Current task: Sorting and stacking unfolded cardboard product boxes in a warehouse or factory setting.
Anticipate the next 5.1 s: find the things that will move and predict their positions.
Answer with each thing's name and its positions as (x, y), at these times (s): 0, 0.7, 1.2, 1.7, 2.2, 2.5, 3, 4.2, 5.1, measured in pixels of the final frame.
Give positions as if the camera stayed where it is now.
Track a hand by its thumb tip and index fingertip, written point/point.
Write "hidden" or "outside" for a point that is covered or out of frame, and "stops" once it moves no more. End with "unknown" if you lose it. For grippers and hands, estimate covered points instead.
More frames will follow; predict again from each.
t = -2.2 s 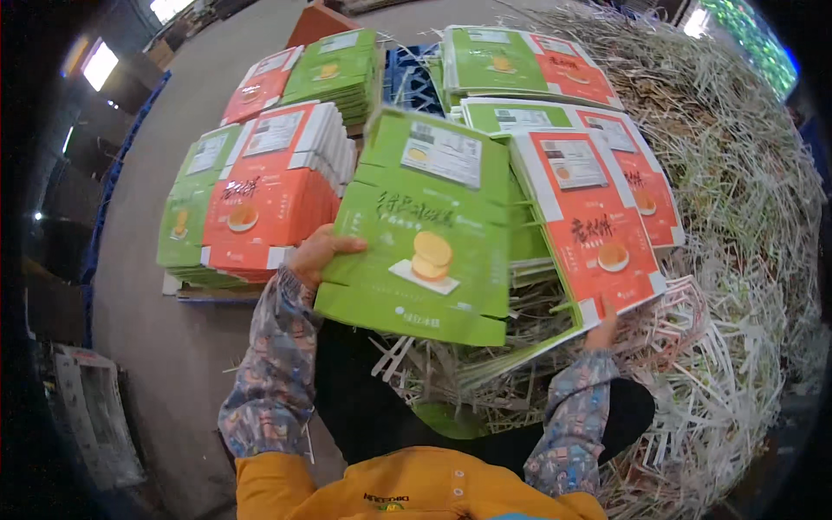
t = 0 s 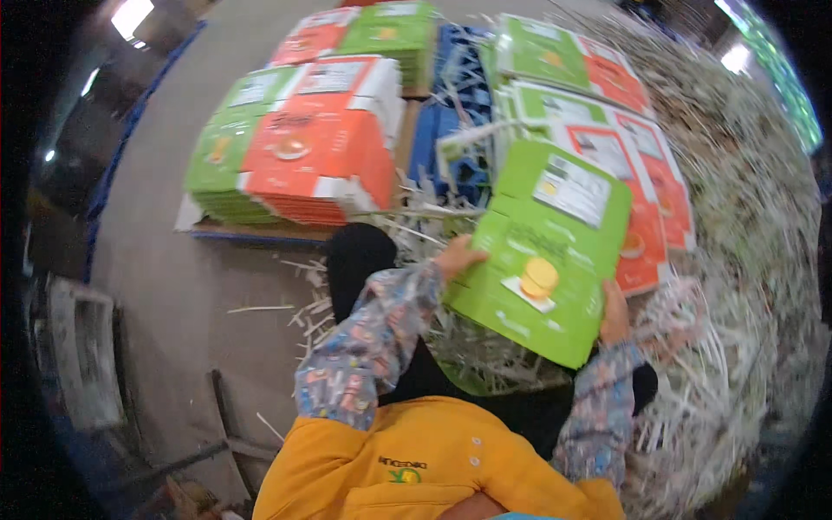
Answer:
green unfolded cardboard boxes: (546, 250) (592, 265) (599, 224) (543, 238) (541, 241) (502, 208) (197, 96) (253, 124) (251, 113)
left hand: (488, 257)/(484, 248) (542, 294)/(548, 295) (501, 223)/(477, 201) (497, 278)/(488, 263) (474, 269)/(460, 257) (435, 239)/(418, 214) (177, 180)/(161, 167) (220, 182)/(207, 190) (511, 231)/(512, 222)
right hand: (600, 286)/(599, 275) (625, 286)/(633, 265) (645, 273)/(653, 254) (568, 287)/(573, 275) (598, 265)/(600, 257) (603, 238)/(601, 227) outside (558, 252)/(558, 251) (617, 292)/(610, 290)

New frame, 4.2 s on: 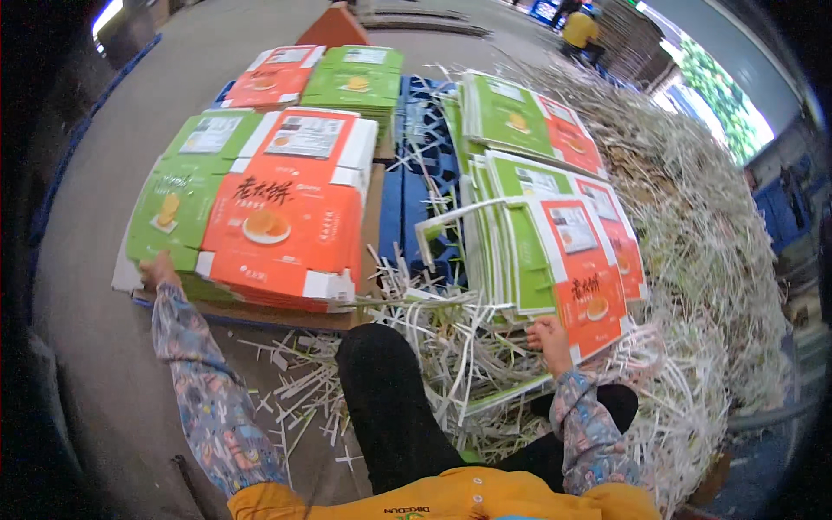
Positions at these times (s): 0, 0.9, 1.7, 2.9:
red unfolded cardboard boxes with trim: (581, 270) (581, 284) (579, 320) (591, 318)
left hand: (154, 255)/(139, 264) (505, 320)/(503, 310) (531, 356)/(528, 353) (550, 353)/(546, 343)
right hand: (534, 325)/(532, 322) (577, 342)/(567, 340) (607, 376)/(596, 368) (597, 375)/(586, 370)

